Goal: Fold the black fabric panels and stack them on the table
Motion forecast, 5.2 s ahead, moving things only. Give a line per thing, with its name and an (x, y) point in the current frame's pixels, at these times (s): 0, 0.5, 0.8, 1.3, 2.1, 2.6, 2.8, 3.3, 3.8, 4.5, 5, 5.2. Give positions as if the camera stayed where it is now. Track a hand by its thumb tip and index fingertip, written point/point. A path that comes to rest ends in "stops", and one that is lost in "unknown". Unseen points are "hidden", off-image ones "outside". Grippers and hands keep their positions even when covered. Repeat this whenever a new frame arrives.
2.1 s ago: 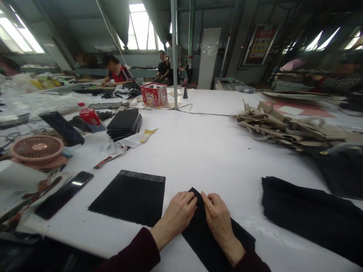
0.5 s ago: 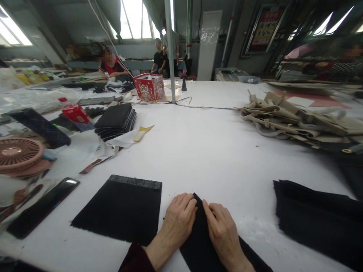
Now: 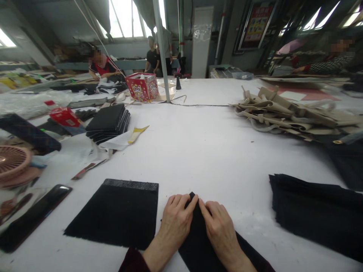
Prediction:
black fabric panel: (202, 246) (201, 245) (201, 244) (202, 245) (206, 252) (207, 253) (208, 256) (208, 260) (209, 258) (214, 264) (219, 267) (219, 267)
left hand: (190, 208)/(199, 197) (190, 207)/(198, 196) (190, 207)/(198, 196) (191, 206)/(197, 196) (190, 205)/(197, 195) (191, 209)/(202, 199) (192, 211)/(203, 200) (197, 215)/(209, 205) (202, 223)/(216, 213) (206, 230)/(230, 227) (211, 236)/(236, 236) (214, 239)/(240, 239)
right hand: (206, 213)/(198, 200) (206, 213)/(199, 200) (206, 212)/(199, 200) (206, 212)/(199, 200) (204, 207)/(197, 198) (213, 218)/(205, 207) (216, 222)/(208, 212) (226, 234)/(217, 222) (234, 244)/(225, 230) (249, 259)/(237, 242) (256, 266)/(245, 250) (255, 268)/(245, 250)

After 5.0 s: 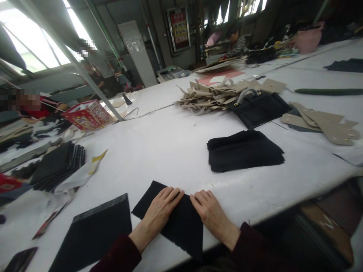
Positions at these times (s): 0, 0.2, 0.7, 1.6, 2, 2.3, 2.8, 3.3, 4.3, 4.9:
black fabric panel: (175, 218) (175, 218) (174, 219) (173, 218) (174, 217) (174, 218) (175, 217) (183, 218) (246, 167) (241, 153)
left hand: (170, 203)/(185, 193) (172, 204)/(187, 193) (172, 205)/(191, 196) (171, 204)/(193, 197) (173, 206)/(190, 196) (156, 202)/(171, 188) (164, 189)/(165, 180) (177, 197)/(179, 193) (228, 154)/(227, 155) (221, 142)/(220, 135)
right hand: (196, 202)/(190, 198) (197, 204)/(191, 198) (201, 205)/(194, 199) (214, 207)/(205, 204) (194, 209)/(190, 196) (204, 213)/(198, 200) (213, 193)/(208, 190) (207, 206)/(198, 196) (264, 150)/(258, 151) (240, 144)/(233, 138)

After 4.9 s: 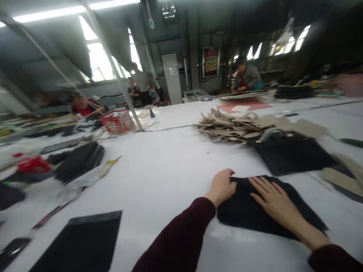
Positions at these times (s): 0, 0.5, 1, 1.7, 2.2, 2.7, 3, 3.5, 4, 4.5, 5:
black fabric panel: (82, 243) (82, 243) (53, 262) outside outside outside outside outside outside stops
left hand: (234, 184)/(234, 176) (126, 221)/(126, 218) (95, 236)/(100, 238) outside outside/(3, 262) outside/(151, 262) (144, 265)/(152, 256) (145, 238)/(154, 228) (145, 237)/(156, 222) (144, 236)/(154, 219) (145, 235)/(153, 219)

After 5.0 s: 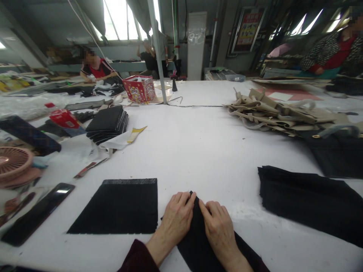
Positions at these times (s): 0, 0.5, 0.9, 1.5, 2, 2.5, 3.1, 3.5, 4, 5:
black fabric panel: (200, 243) (201, 243) (203, 246) (205, 246) (207, 249) (208, 251) (211, 253) (214, 255) (216, 258) (220, 255)
left hand: (190, 206)/(197, 194) (189, 204)/(197, 192) (190, 201)/(196, 190) (189, 204)/(200, 194) (193, 209)/(204, 199) (200, 214)/(212, 206) (204, 222)/(221, 215) (211, 229)/(229, 221) (214, 235)/(237, 229) (223, 243)/(248, 243)
right hand: (207, 211)/(199, 201) (207, 211)/(200, 201) (203, 203)/(197, 196) (211, 211)/(203, 202) (220, 222)/(211, 211) (228, 231)/(218, 219) (239, 242)/(228, 228) (243, 247)/(233, 233) (249, 254)/(241, 238) outside/(254, 253)

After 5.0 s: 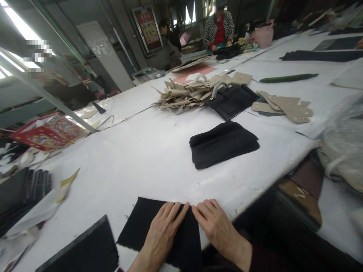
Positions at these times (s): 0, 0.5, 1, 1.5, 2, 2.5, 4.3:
black fabric panel: (167, 233) (168, 232) (167, 232) (167, 235) (167, 231) (180, 214) (197, 152)
left hand: (173, 220)/(189, 204) (175, 220)/(190, 205) (168, 222)/(182, 203) (176, 223)/(186, 205) (142, 214)/(152, 202) (166, 210)/(167, 209) (92, 250)/(99, 250)
right hand: (199, 216)/(191, 209) (199, 217)/(189, 205) (203, 217)/(192, 206) (198, 215)/(187, 204) (193, 217)/(185, 209) (199, 215)/(185, 198) unknown

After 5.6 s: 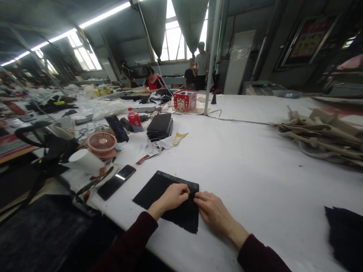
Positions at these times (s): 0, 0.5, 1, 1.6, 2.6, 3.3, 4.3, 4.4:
black fabric panel: (168, 201) (169, 207) (171, 219) outside (245, 250) (240, 241) stops
right hand: (200, 204)/(193, 206) (197, 200)/(192, 201) (223, 194)/(214, 200) (248, 224)/(243, 216) (243, 219)/(235, 206) stops

